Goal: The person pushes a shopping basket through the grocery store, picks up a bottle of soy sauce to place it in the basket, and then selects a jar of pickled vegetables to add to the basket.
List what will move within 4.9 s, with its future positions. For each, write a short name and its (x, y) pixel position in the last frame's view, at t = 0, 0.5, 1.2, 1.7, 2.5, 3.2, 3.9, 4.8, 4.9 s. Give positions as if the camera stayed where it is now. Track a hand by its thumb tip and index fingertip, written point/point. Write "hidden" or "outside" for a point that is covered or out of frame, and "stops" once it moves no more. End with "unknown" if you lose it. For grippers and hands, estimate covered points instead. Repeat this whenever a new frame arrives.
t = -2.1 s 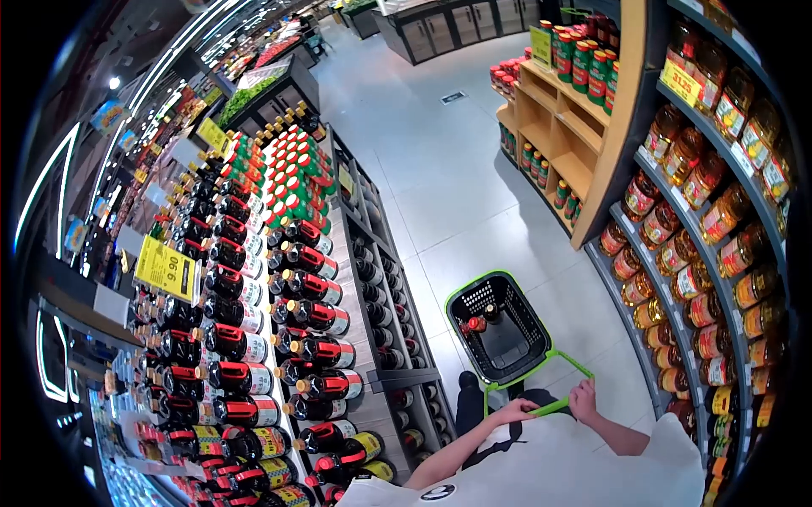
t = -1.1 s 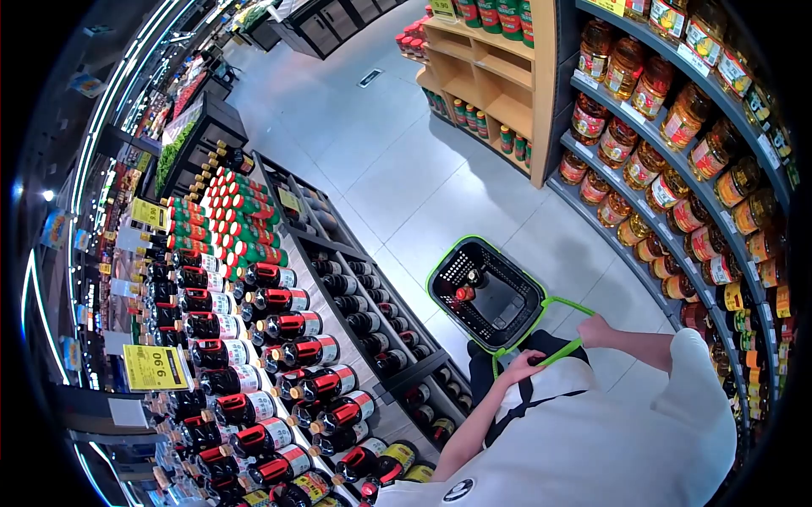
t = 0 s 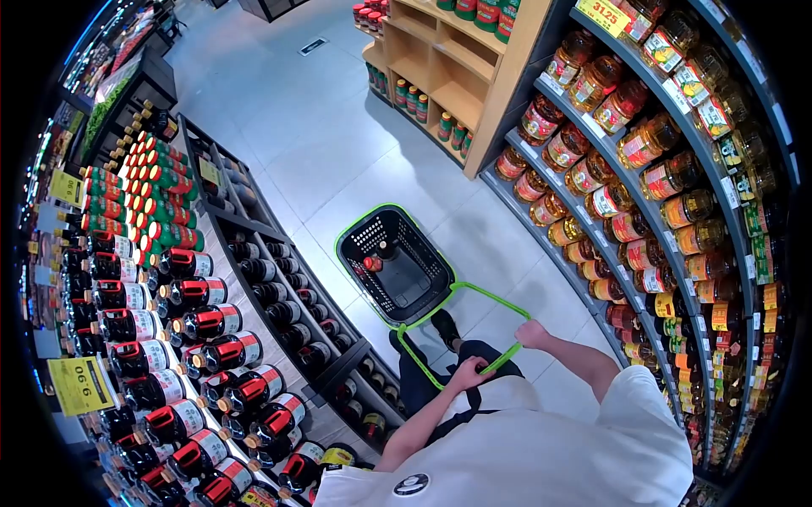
black shopping basket with green handle: (395, 266) (368, 234) (321, 200) (291, 185) (265, 153) (242, 144) (219, 155) (223, 134) (230, 135)
left hand: (494, 373)/(487, 366) (471, 315)/(465, 330) (418, 265)/(411, 279) (369, 238)/(361, 255) (296, 214)/(290, 226) (255, 191)/(250, 200) (238, 172)/(234, 184) (238, 162)/(233, 168) (239, 162)/(234, 168)
right hand: (525, 342)/(527, 342) (486, 273)/(487, 275) (438, 240)/(444, 218) (393, 261)/(394, 257) (376, 224)/(377, 223) (363, 215)/(364, 219) (314, 206)/(316, 207) (255, 126)/(253, 119) (260, 149)/(259, 145)

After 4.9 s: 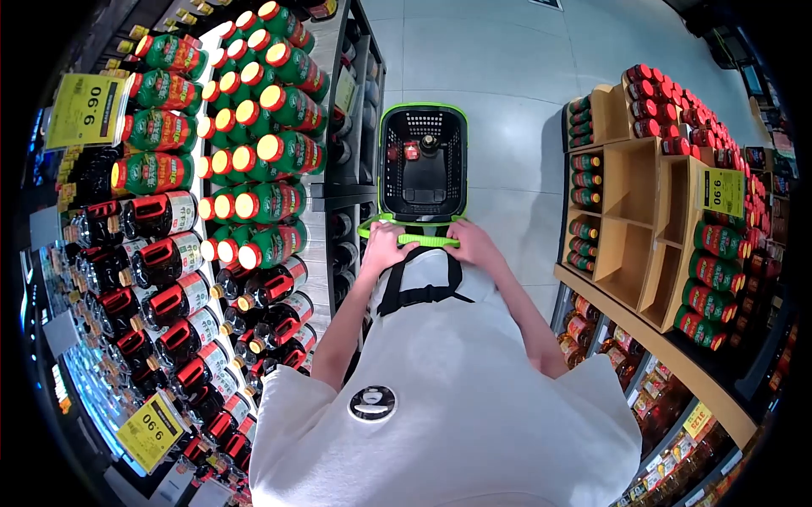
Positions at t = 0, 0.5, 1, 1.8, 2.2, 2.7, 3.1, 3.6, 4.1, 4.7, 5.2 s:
black shopping basket with green handle: (422, 165) (440, 156) (434, 117) (400, 57) (403, 43) (421, 21) (445, 1) outside outside outside outside
left hand: (417, 247)/(403, 237) (422, 242)/(406, 232) (412, 215)/(401, 207) (399, 146)/(388, 135) (387, 139)/(387, 131) (402, 88)/(401, 84) (425, 49)/(420, 52) (438, 38)/(436, 40) (455, 14)/(454, 14) outside outside
right hand: (451, 249)/(453, 236) (447, 242)/(463, 245) (438, 217)/(459, 223) (428, 159)/(449, 161) (443, 149)/(452, 148) (471, 96)/(481, 96) (491, 63)/(497, 66) (507, 44)/(508, 47) (509, 19)/(514, 23) outside outside

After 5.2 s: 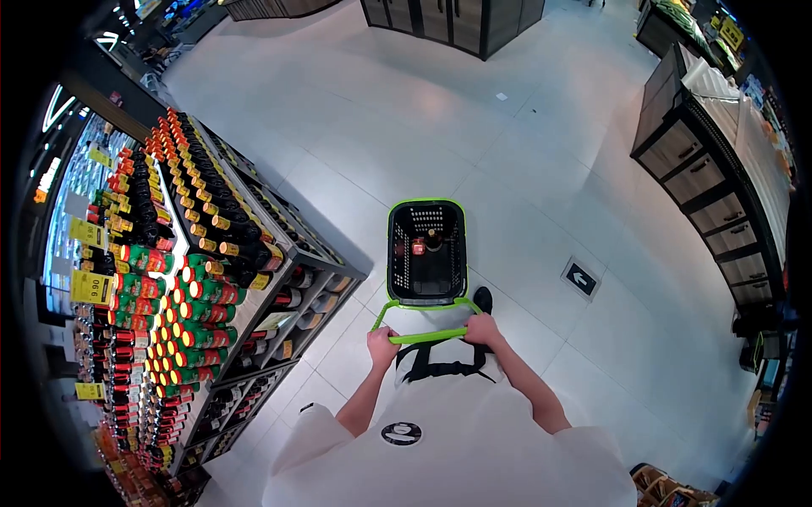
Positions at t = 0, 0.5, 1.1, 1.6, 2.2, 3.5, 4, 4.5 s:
black shopping basket with green handle: (426, 252) (452, 235) (449, 212) (423, 175) (406, 141) (403, 92) (378, 83) (359, 84)
left hand: (394, 336)/(392, 340) (431, 316)/(428, 321) (432, 306)/(429, 311) (408, 253)/(406, 257) (437, 234)/(433, 238) (459, 146)/(454, 151) (434, 115)/(426, 120) (410, 101)/(406, 105)
right hand: (467, 334)/(469, 333) (499, 298)/(498, 296) (495, 279)/(493, 277) (473, 235)/(475, 232) (490, 206)/(489, 205) (485, 109)/(482, 109) (453, 84)/(451, 84) (427, 72)/(424, 74)

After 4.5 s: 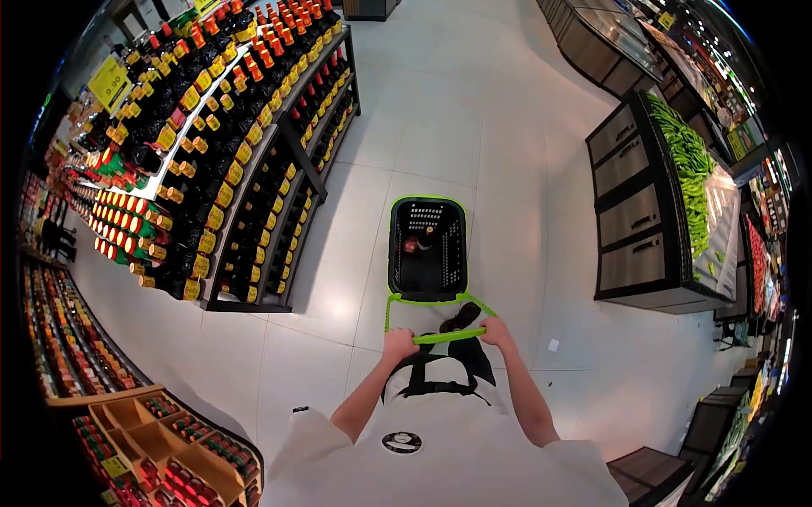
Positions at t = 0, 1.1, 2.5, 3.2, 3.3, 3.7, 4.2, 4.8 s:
black shopping basket with green handle: (428, 250) (429, 177) (455, 151) (435, 136) (434, 132) (442, 121) (442, 100) (404, 88)
left hand: (415, 344)/(410, 339) (429, 222)/(426, 222) (499, 201)/(490, 204) (493, 173)/(486, 183) (490, 164)/(484, 173) (481, 150)/(473, 158) (486, 126)/(480, 136) (456, 87)/(457, 92)
right hand: (484, 334)/(480, 329) (488, 212)/(486, 212) (518, 162)/(517, 161) (504, 143)/(500, 141) (497, 139)/(492, 137) (486, 123)/(480, 123) (478, 105)/(472, 105) (433, 70)/(431, 74)

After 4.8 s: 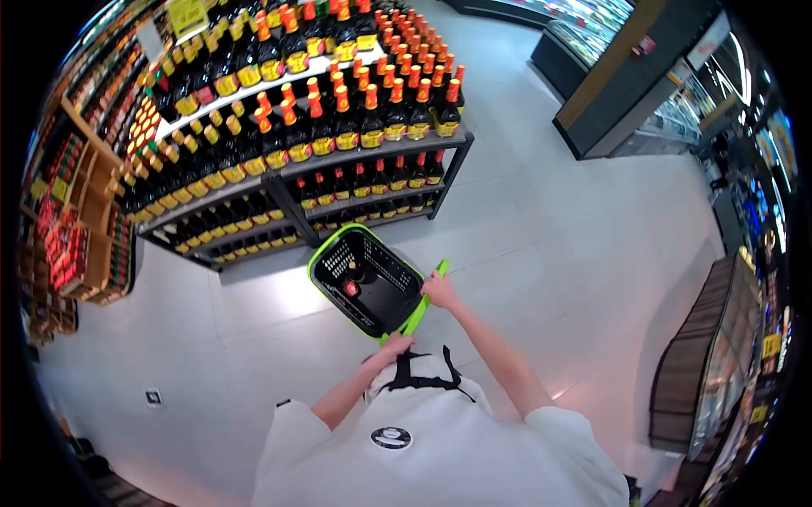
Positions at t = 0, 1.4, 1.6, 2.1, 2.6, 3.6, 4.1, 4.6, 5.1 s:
black shopping basket with green handle: (367, 281) (335, 249) (332, 260) (314, 284) (265, 292) (200, 293) (177, 319) (162, 315) (149, 298)
left hand: (414, 341)/(408, 345) (403, 239)/(403, 249) (396, 243)/(395, 256) (366, 269)/(365, 276) (341, 290)/(339, 293) (272, 323)/(268, 319) (234, 362)/(230, 359) (214, 372)/(209, 368) (177, 365)/(172, 362)
right hand: (431, 295)/(423, 296) (376, 210)/(374, 213) (372, 209)/(365, 216) (349, 227)/(343, 235) (329, 234)/(325, 234) (286, 269)/(283, 264) (250, 312)/(251, 305) (230, 331)/(232, 325) (189, 336)/(192, 332)

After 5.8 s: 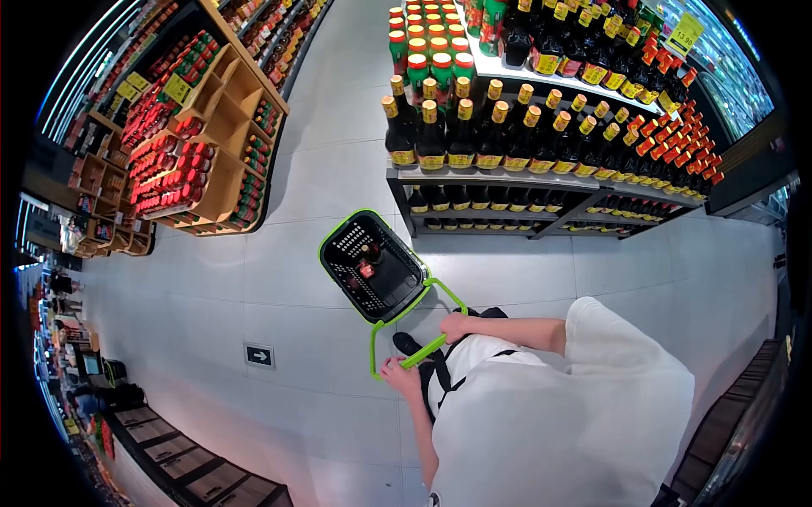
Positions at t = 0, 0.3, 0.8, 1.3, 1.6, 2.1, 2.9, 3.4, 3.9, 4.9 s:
black shopping basket with green handle: (373, 267) (347, 269) (320, 246) (307, 211) (300, 193) (290, 173) (295, 148) (307, 124) (323, 107) (326, 73)
left hand: (407, 366)/(402, 363) (370, 361)/(368, 355) (325, 345)/(326, 340) (287, 314)/(290, 309) (272, 283)/(273, 280) (256, 253)/(257, 251) (250, 226)/(252, 225) (254, 187)/(259, 183) (265, 169)/(268, 168) (280, 121)/(281, 122)
right hand: (449, 342)/(450, 337) (416, 346)/(418, 339) (369, 341)/(375, 334) (326, 315)/(333, 311) (309, 290)/(317, 288) (293, 261)/(301, 260) (288, 240)/(295, 239) (285, 192)/(292, 193) (297, 173)/(303, 174) (309, 121)/(314, 123)

